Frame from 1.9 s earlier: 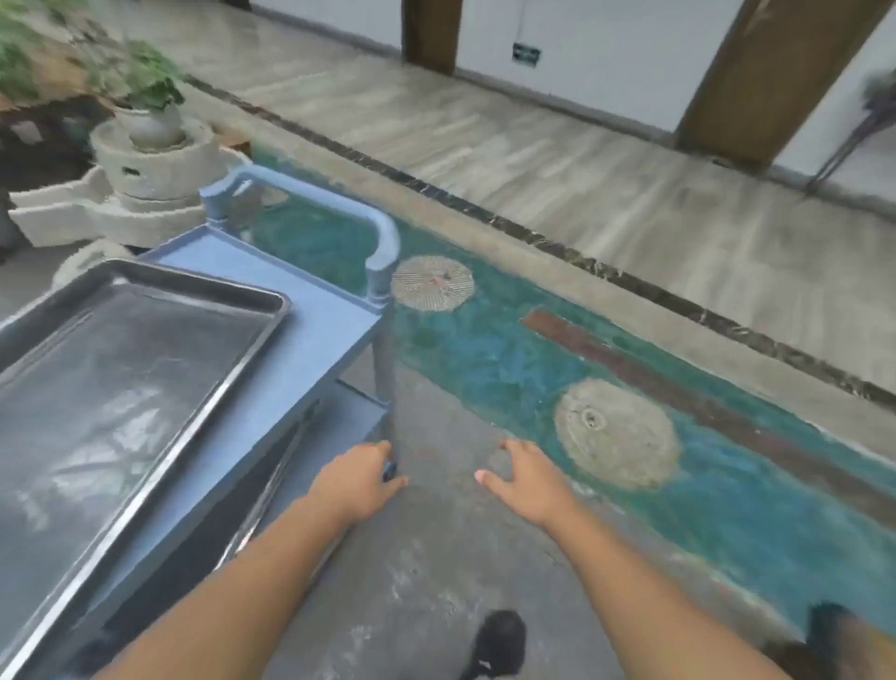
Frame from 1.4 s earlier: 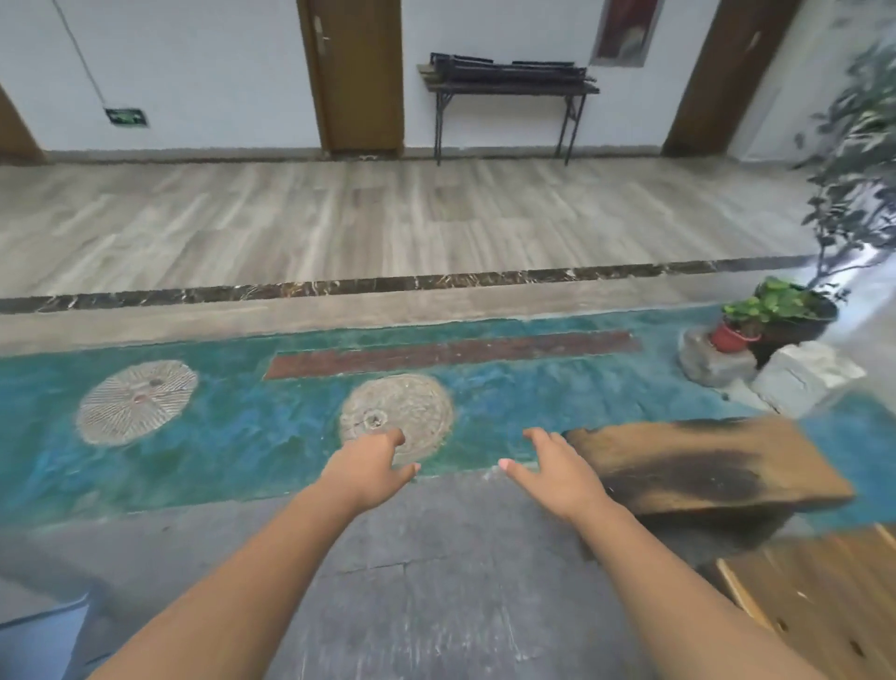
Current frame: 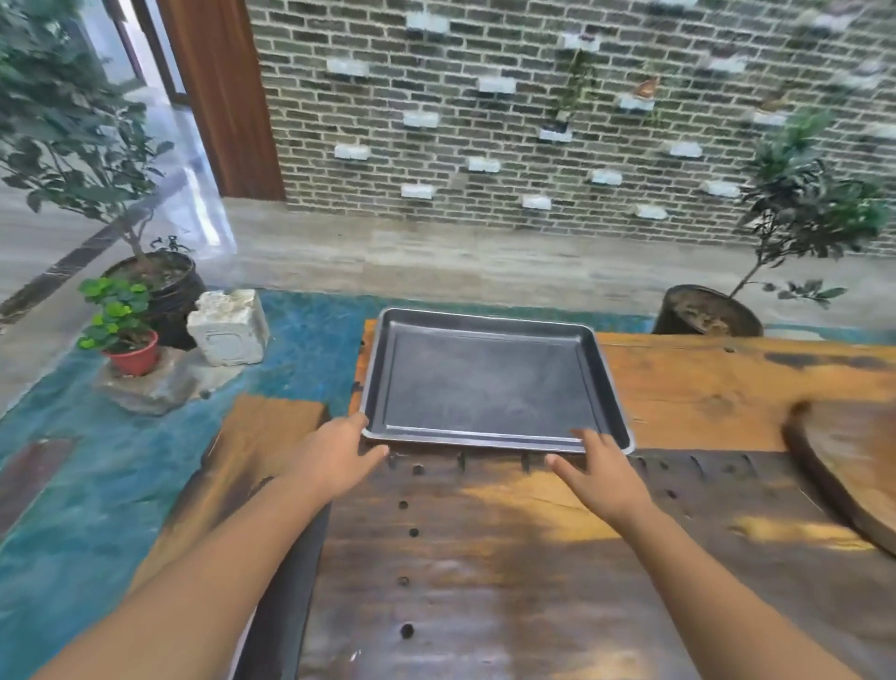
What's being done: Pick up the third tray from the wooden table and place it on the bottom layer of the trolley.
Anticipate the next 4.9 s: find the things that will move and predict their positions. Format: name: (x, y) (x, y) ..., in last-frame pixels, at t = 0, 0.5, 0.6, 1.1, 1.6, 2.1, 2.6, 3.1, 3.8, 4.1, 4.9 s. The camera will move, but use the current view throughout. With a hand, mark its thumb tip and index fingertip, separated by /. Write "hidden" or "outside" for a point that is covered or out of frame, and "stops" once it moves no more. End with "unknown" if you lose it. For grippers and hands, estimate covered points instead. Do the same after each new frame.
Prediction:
dark steel tray: (490, 381) (490, 381) (490, 381) (491, 385) (492, 387) (504, 342) (463, 299) (193, 358) hidden hidden hidden
left hand: (387, 443)/(365, 438) (412, 388)/(383, 369) (412, 385)/(382, 365) (390, 391)/(356, 364) (378, 392)/(372, 387) (361, 348)/(349, 338) (247, 317)/(233, 302) outside unknown
right hand: (548, 455)/(572, 434) (582, 405)/(607, 389) (585, 403)/(610, 388) (599, 405)/(628, 398) (608, 411)/(619, 409) (651, 367)/(655, 363) (680, 329)/(691, 328) (486, 330)/(494, 327) outside outside unknown

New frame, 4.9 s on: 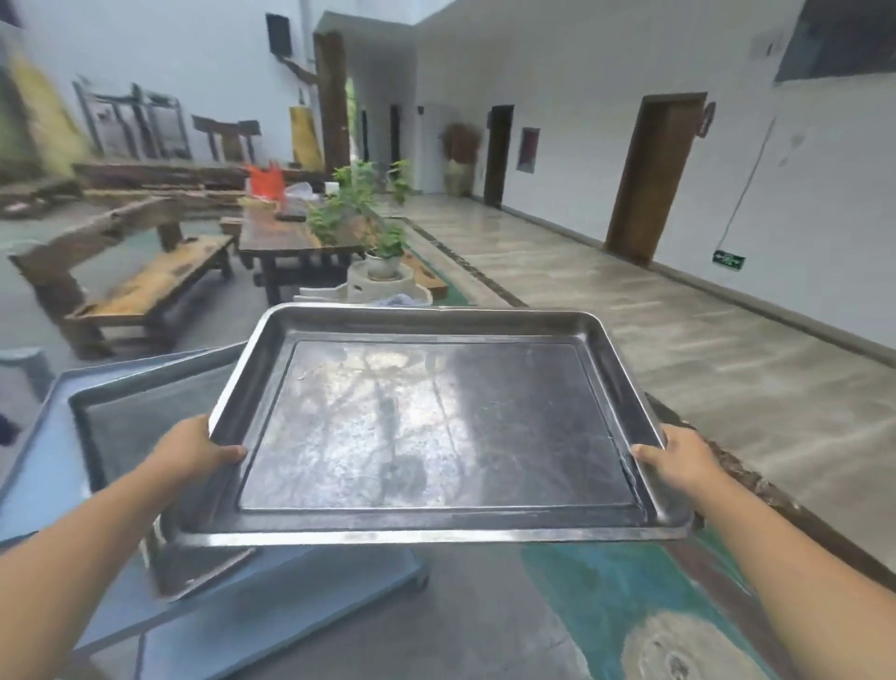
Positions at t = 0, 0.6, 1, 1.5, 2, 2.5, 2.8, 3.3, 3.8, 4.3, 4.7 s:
dark steel tray: (434, 425) (303, 480) (279, 550) (286, 655) outside outside (293, 653) (296, 603) (299, 590) stops
left hand: (244, 454)/(227, 440) (17, 625)/outside outside outside outside outside outside (192, 667)/(175, 678) (199, 643)/(186, 654) (205, 640)/(193, 649) (212, 644)/(189, 636)
right hand: (631, 452)/(640, 451) (491, 435)/(497, 435) (474, 501)/(478, 501) (473, 592)/(475, 591) (459, 636)/(461, 633) (433, 632)/(440, 632) (414, 610)/(425, 610) (394, 573)/(402, 575) (389, 561)/(394, 563) (390, 559)/(395, 563) (383, 564)/(398, 550)

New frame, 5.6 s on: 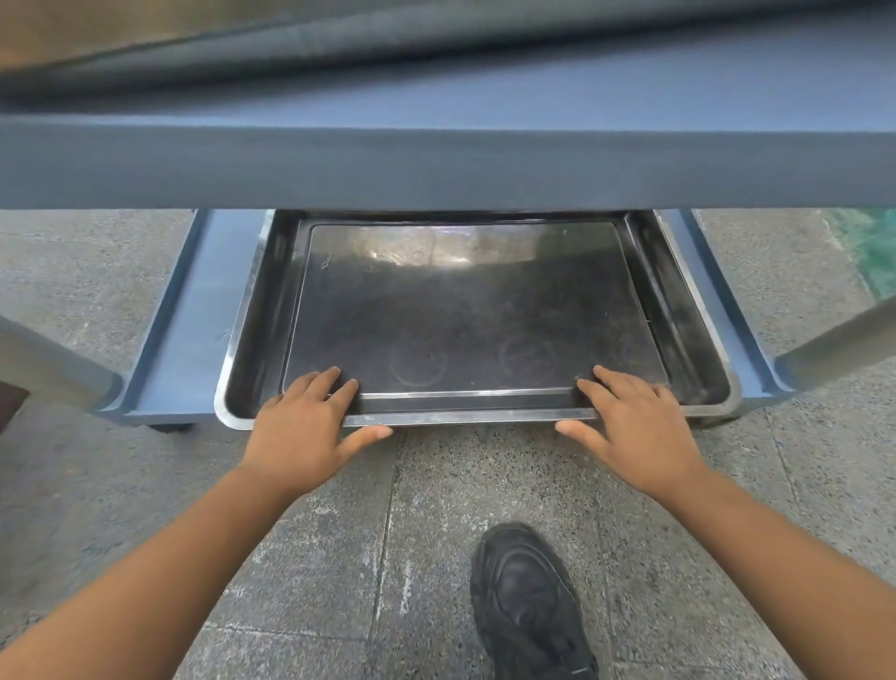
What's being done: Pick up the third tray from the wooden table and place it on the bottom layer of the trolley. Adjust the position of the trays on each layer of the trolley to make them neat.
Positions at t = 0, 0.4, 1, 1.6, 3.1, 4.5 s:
dark steel tray: (470, 311) (464, 298) (447, 285) (450, 302) (286, 130) (286, 130)
left hand: (386, 423)/(352, 387) (403, 400)/(363, 374) (427, 378)/(379, 370) (426, 380)/(379, 361) unknown
right hand: (561, 418)/(582, 381) (565, 381)/(581, 344) (568, 337)/(604, 309) (569, 337)/(607, 301) unknown

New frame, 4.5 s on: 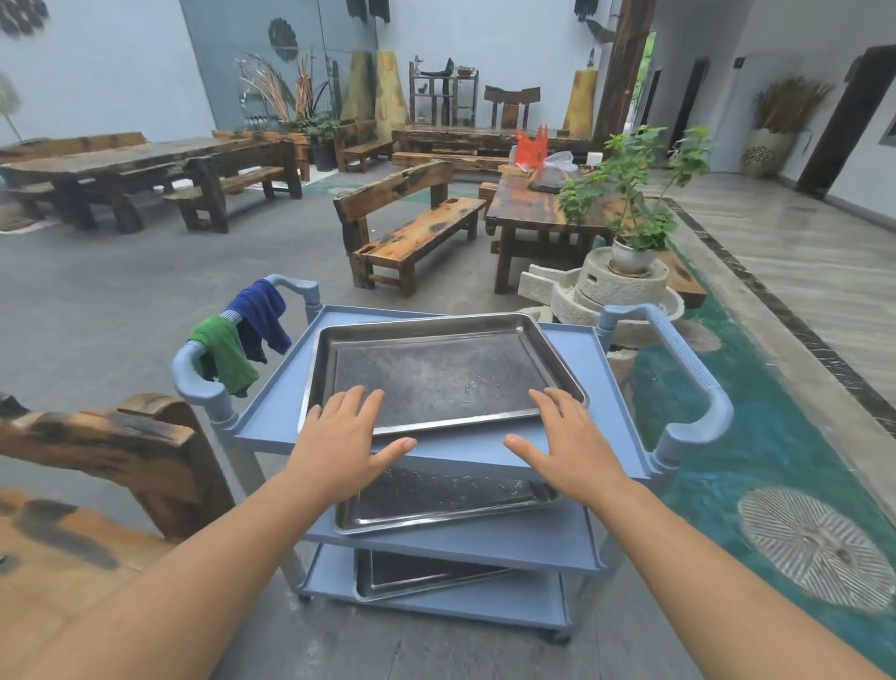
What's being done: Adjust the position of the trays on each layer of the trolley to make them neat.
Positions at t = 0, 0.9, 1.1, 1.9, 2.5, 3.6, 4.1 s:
stainless steel tray: (438, 374) (430, 372) (432, 378) (440, 374) (446, 364) (449, 357) (444, 370)
left hand: (409, 436)/(380, 388) (413, 411)/(399, 389) (416, 418)/(398, 406) (418, 426)/(399, 411) (411, 410)/(401, 396) (392, 396)/(381, 380) (387, 412)/(376, 394)
right hand: (510, 434)/(534, 388) (469, 412)/(491, 390) (470, 422)/(486, 400) (466, 420)/(486, 400) (457, 409)/(483, 395) (482, 402)/(501, 393) (481, 417)/(502, 407)

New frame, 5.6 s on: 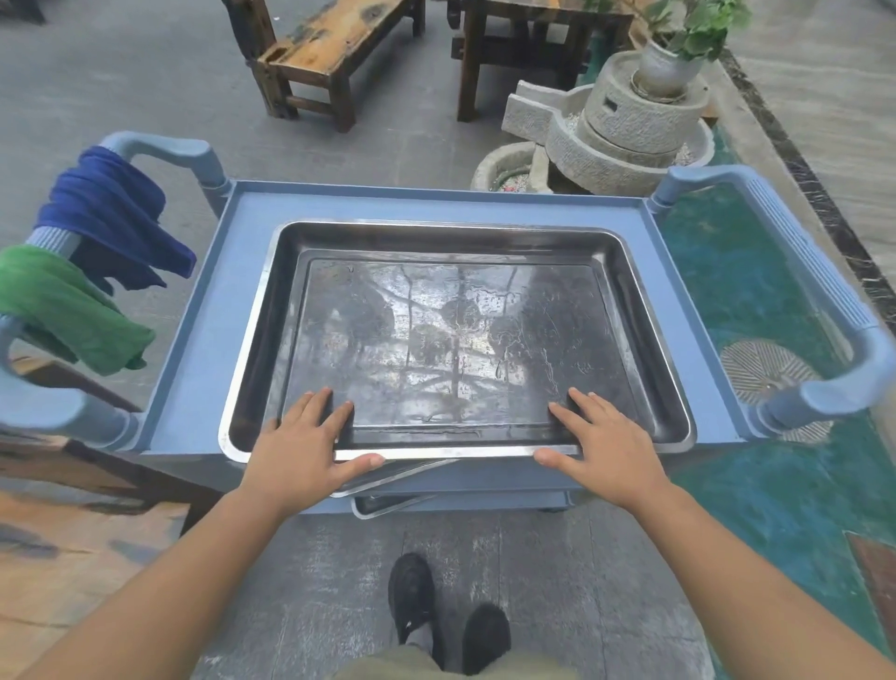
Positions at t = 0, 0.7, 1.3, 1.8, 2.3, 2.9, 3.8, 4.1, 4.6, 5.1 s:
wet shiny steel tray: (396, 474) (396, 474) (396, 474) (396, 474) (445, 495) (444, 476) (455, 442) (458, 440) (453, 451) (455, 462)
left hand: (378, 452)/(349, 397) (373, 509)/(356, 457) (400, 511)/(385, 507) (425, 475)/(402, 450) (423, 473)/(397, 441) (409, 452)/(382, 438) (416, 440)/(401, 419) (417, 441)/(399, 407) (408, 459)/(393, 421) (406, 482)/(394, 439)
right hand: (539, 448)/(552, 401) (547, 510)/(561, 444) (514, 515)/(525, 474) (484, 465)/(496, 428) (490, 453)/(490, 414) (476, 449)/(502, 439) (499, 438)/(508, 410) (497, 441)/(512, 422) (493, 462)/(509, 435) (495, 480)/(507, 445)

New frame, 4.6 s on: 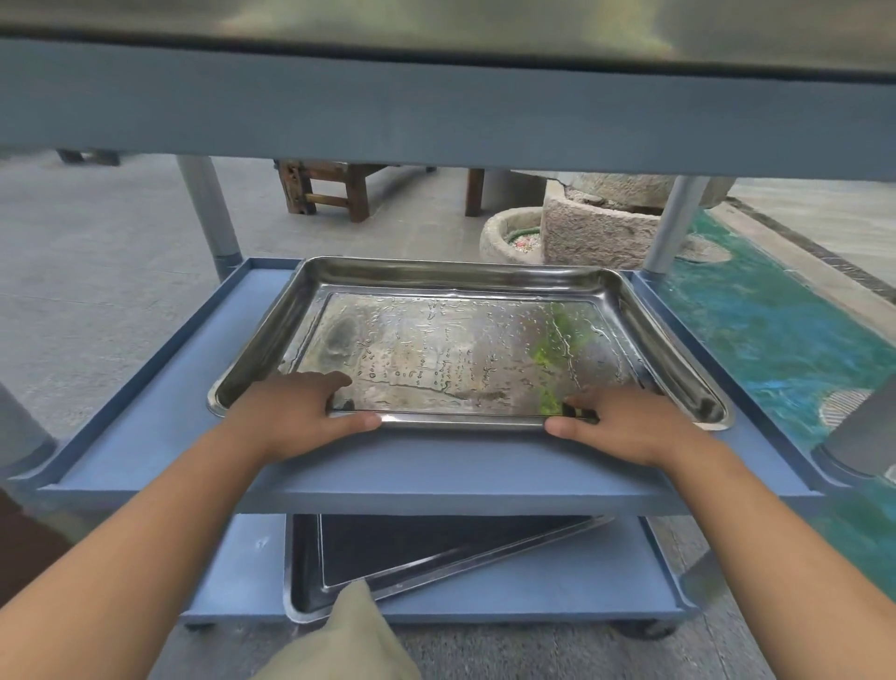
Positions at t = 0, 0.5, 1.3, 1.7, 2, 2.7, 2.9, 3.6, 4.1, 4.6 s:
wet shiny steel tray: (465, 346) (467, 365) (466, 387) (471, 388) (469, 382) (448, 383) (443, 385) stops
left hand: (377, 416)/(358, 375) (366, 449)/(355, 391) (358, 482)/(337, 436) (358, 480)/(334, 441) (358, 479)/(332, 443) (357, 483)/(323, 457) (358, 481)/(330, 423) (363, 559)/(353, 519) (398, 600)/(387, 551) (406, 601)/(376, 551)
right hand: (547, 423)/(566, 410) (555, 451)/(566, 421) (564, 484)/(569, 444) (568, 486)/(567, 441) (563, 480)/(565, 439) (556, 482)/(564, 451) (553, 484)/(563, 458) (544, 554)/(539, 500) (488, 594)/(491, 546) (502, 553)/(509, 507)

